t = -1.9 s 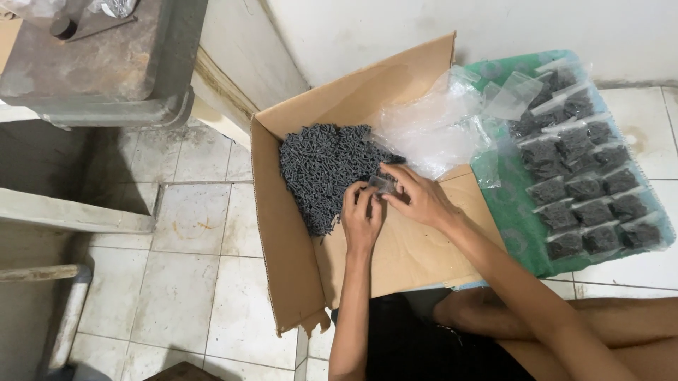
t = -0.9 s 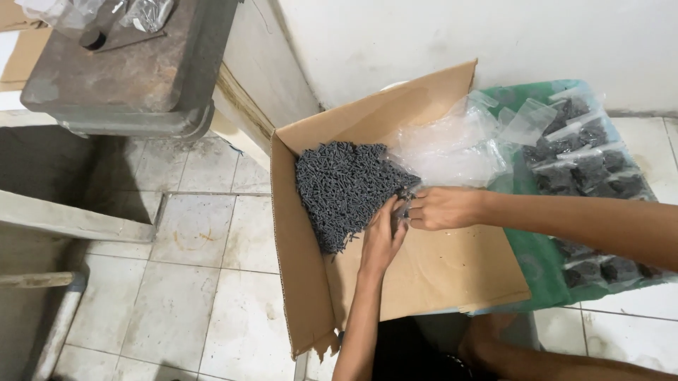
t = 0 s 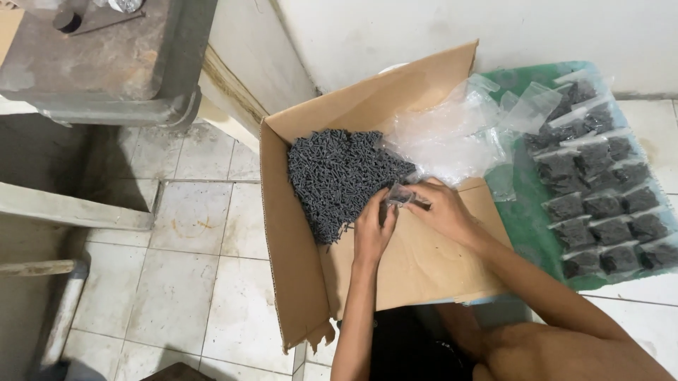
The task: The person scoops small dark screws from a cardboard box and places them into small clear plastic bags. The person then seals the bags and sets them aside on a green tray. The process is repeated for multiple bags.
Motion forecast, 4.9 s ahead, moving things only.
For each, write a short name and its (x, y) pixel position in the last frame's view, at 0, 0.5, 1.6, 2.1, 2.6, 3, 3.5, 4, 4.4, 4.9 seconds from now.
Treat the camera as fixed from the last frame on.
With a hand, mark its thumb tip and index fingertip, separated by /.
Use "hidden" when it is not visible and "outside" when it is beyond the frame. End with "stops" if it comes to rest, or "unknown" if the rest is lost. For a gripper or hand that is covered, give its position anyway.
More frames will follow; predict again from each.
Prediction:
small clear plastic bag: (399, 196) (405, 200) (407, 200) (409, 198) (405, 199) (404, 198) (404, 201) (426, 193) (386, 193) (408, 207)
left hand: (393, 206)/(387, 189) (366, 204)/(362, 202) (394, 206)/(396, 204) (401, 203)/(401, 200) (376, 201)/(378, 196) (363, 203)/(360, 203) (366, 203)/(364, 204) (366, 208)/(363, 209) (367, 207)/(364, 210) (367, 213)/(366, 221)
right hand: (408, 205)/(402, 186) (414, 208)/(406, 193) (413, 207)/(407, 194) (413, 208)/(407, 195) (412, 207)/(406, 195) (413, 207)/(406, 195) (411, 209)/(402, 193) (423, 205)/(416, 183) (393, 204)/(384, 189) (411, 218)/(411, 201)

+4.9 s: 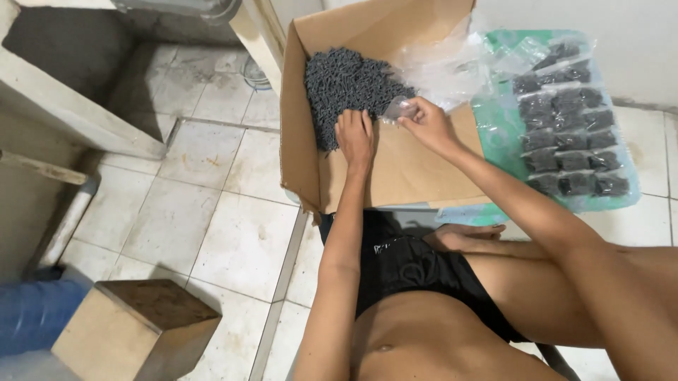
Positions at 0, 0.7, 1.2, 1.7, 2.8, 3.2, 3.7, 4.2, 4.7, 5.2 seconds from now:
small clear plastic bag: (399, 110) (400, 125) (402, 117) (403, 121) (404, 122) (405, 121) (404, 117) stops
left hand: (364, 112)/(362, 122) (365, 109)/(361, 116) (370, 108)/(366, 113) (373, 110)/(372, 113) (387, 116)/(392, 113) (359, 128)/(354, 124) (360, 130)/(359, 129) (360, 129)/(358, 130) (368, 132)/(366, 129) (361, 133)/(365, 124)
right hand: (401, 120)/(403, 105) (402, 134)/(402, 121) (405, 127)/(405, 112) (406, 129)/(404, 115) (404, 130)/(402, 114) (406, 132)/(402, 116) (407, 128)/(403, 114) stops

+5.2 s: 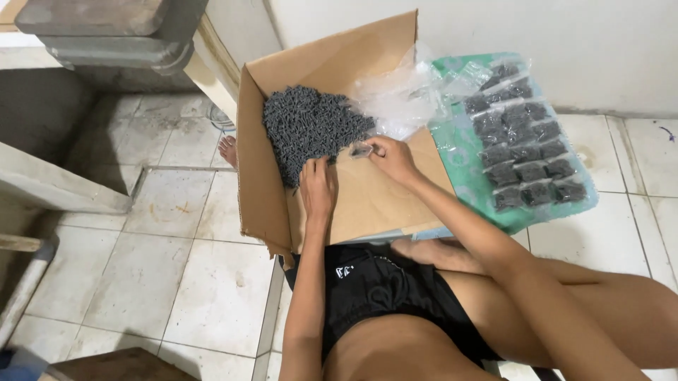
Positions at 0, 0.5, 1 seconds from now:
left hand: (325, 170)/(327, 160) (360, 154)/(362, 150) (359, 156)/(360, 155)

